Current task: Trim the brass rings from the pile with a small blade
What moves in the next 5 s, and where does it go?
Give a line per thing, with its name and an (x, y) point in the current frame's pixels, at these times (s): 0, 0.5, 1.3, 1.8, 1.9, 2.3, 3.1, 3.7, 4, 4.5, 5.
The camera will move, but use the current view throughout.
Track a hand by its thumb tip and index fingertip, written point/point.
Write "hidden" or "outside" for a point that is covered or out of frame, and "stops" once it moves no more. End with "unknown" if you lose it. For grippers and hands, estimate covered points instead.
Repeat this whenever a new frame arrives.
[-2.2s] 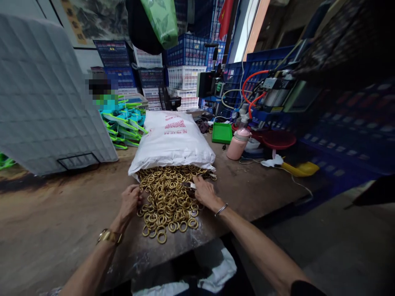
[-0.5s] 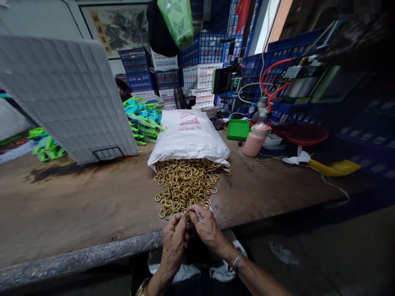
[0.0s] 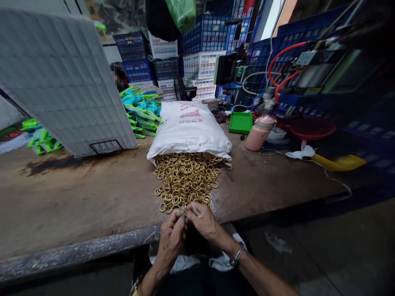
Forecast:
small blade with white handle: (195, 211) (196, 211) (189, 214) (211, 190) (211, 190) (211, 193) (197, 210) (194, 208) (193, 210) (188, 218) (214, 192)
brass ring: (185, 214) (184, 217) (180, 222) hidden hidden hidden hidden hidden hidden hidden hidden
brass ring: hidden hidden hidden hidden hidden hidden (185, 210) (184, 214) (184, 216) (180, 221) hidden
left hand: (186, 215)/(187, 220) (183, 217)/(182, 225) (182, 226)/(182, 233) (180, 221)/(183, 224) (178, 221)/(182, 221) (180, 223)/(181, 227) (185, 210)/(188, 213) (183, 215)/(184, 221) (182, 215)/(182, 221) (182, 217)/(181, 226) (181, 220)/(183, 224)
right hand: (185, 209)/(190, 218) (188, 209)/(189, 220) (200, 220)/(192, 215) (212, 193)/(212, 193) (211, 193)/(211, 193) (209, 195)/(210, 195) (188, 208)/(190, 213) (186, 207)/(190, 214) (190, 211)/(190, 217) (196, 224)/(189, 217) (213, 194)/(213, 193)

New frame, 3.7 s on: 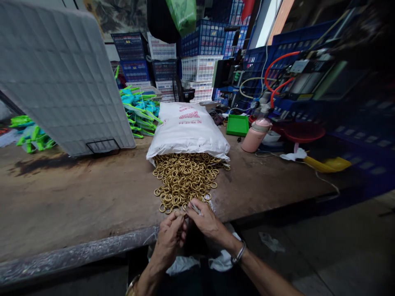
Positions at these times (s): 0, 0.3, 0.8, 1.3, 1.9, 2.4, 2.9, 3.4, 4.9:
small blade with white handle: (195, 208) (194, 210) (189, 218) (213, 192) (215, 192) (200, 198) (195, 204) (189, 212) (210, 202)
handful of brass rings: hidden hidden hidden (176, 242) (182, 235) hidden hidden hidden hidden
brass ring: hidden hidden hidden hidden hidden (188, 208) (183, 209) (180, 212) hidden
left hand: (184, 214)/(185, 220) (183, 215)/(183, 220) (184, 217)/(182, 225) (182, 220)/(184, 224) (188, 217)/(188, 221) (188, 212)/(191, 212) (185, 210)/(186, 218) (183, 208)/(183, 217) (191, 238)/(191, 250)
right hand: (187, 207)/(191, 214) (190, 210)/(191, 217) (196, 224)/(189, 217) (212, 194)/(212, 193) (212, 194)/(211, 195) (191, 203)/(189, 206) (185, 205)/(186, 211) (196, 218)/(190, 217) (202, 199)/(202, 204)

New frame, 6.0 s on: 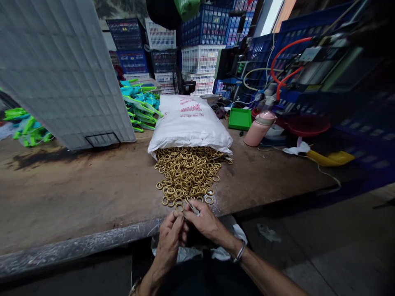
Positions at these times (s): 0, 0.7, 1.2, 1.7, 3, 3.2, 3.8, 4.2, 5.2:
small blade with white handle: (194, 209) (188, 215) (187, 217) (192, 214) (195, 213) (194, 213) (195, 212) (188, 222) (184, 205)
brass ring: (183, 214) (180, 214) (178, 217) (182, 224) hidden hidden hidden hidden hidden
brass ring: hidden hidden hidden hidden (183, 213) (183, 214) (183, 216) (178, 222) hidden
left hand: (183, 214)/(184, 223) (179, 213)/(178, 216) (179, 215)/(178, 220) (182, 223)/(181, 234) (185, 215)/(185, 219) (185, 216)/(186, 226) (180, 217)/(181, 224) (179, 220)/(179, 227) (158, 219)/(158, 225)
right hand: (186, 212)/(188, 216) (193, 223)/(186, 220) (196, 223)/(186, 218) (200, 222)/(193, 218) (186, 211)/(189, 217) (185, 211)/(189, 218) (190, 214)/(188, 217) (196, 226)/(189, 220) (186, 208)/(183, 207)

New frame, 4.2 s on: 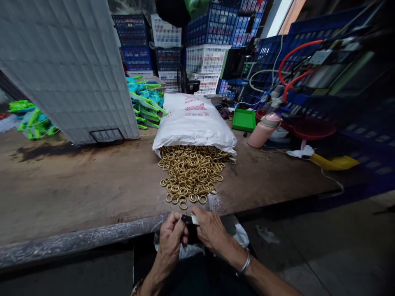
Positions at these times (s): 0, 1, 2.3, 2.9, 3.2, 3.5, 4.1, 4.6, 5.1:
small blade with white handle: (192, 220) (188, 202) (196, 209) (189, 209) (179, 202) (180, 202) (186, 207) (192, 204) (185, 214)
brass ring: hidden hidden (184, 214) (183, 225) hidden hidden hidden hidden hidden
left hand: (185, 217)/(183, 224) (163, 215)/(163, 221) (181, 215)/(182, 222) (180, 226)/(180, 233) (172, 218)/(176, 225) (167, 215)/(169, 219) (178, 212)/(178, 219) (179, 212)/(179, 218) (176, 212)/(176, 219)
right hand: (199, 224)/(193, 218) (190, 205)/(187, 205) (190, 209)/(189, 215) (197, 215)/(190, 210) (186, 205)/(184, 199) (187, 205)/(183, 199) (179, 207)/(181, 213) (184, 203)/(186, 212) (191, 221)/(184, 219)

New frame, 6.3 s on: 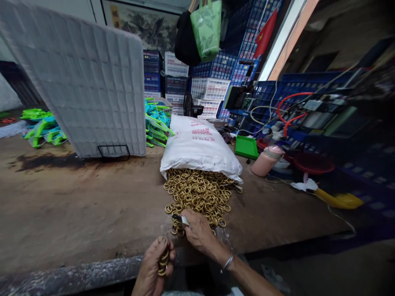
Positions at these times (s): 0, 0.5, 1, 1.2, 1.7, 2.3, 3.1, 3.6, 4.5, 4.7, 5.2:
small blade with white handle: (183, 220) (199, 231) (208, 226) (208, 229) (207, 229) (193, 241) (169, 217) (180, 205) (200, 228) (202, 227) (195, 237)
brass ring: hidden (187, 237) (196, 234) (197, 236) (196, 239) (189, 242) hidden hidden hidden hidden hidden
left hand: (170, 239)/(170, 247) (190, 233)/(187, 240) (198, 235)/(196, 239) (198, 237)/(197, 246) (197, 241)/(195, 249) (193, 245)/(191, 253) (161, 247)/(164, 255) (169, 235)/(169, 236) (194, 235)/(194, 240) (195, 236)/(194, 243) (193, 236)/(191, 241)
right hand: (187, 226)/(182, 225) (188, 230)/(193, 241) (200, 230)/(203, 237) (200, 231)/(202, 237) (200, 232)/(200, 239) (206, 246)/(198, 238) (177, 216)/(173, 215) (182, 209)/(179, 209) (192, 226)/(196, 236) (194, 224)/(197, 235) (204, 247)/(194, 242)

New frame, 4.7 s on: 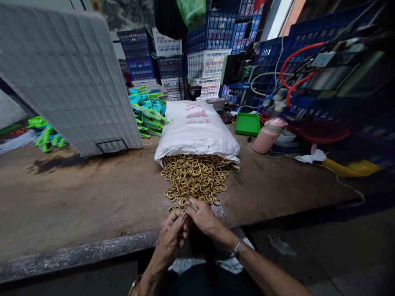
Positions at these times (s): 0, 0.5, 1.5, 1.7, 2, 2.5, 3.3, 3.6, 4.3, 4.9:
small blade with white handle: (193, 206) (189, 216) (188, 218) (188, 219) (199, 213) (194, 211) (193, 212) (194, 211) (192, 216) (188, 224)
brass ring: (184, 213) (182, 215) (179, 217) (179, 217) (180, 230) hidden hidden hidden hidden hidden
left hand: (184, 215)/(185, 221) (182, 215)/(183, 219) (182, 217)/(181, 225) (181, 219)/(180, 226) (178, 229)/(177, 239) (170, 224)/(173, 218) (182, 224)/(184, 219) (181, 226)/(183, 227) (180, 222)/(181, 231) (179, 222)/(179, 230)
right hand: (185, 205)/(189, 214) (198, 223)/(189, 220) (197, 225)/(190, 220) (195, 226)/(187, 223) (207, 220)/(201, 217) (198, 215)/(197, 207) (185, 223)/(188, 224) (184, 217)/(185, 223) (183, 215)/(186, 223) (194, 232)/(187, 228)

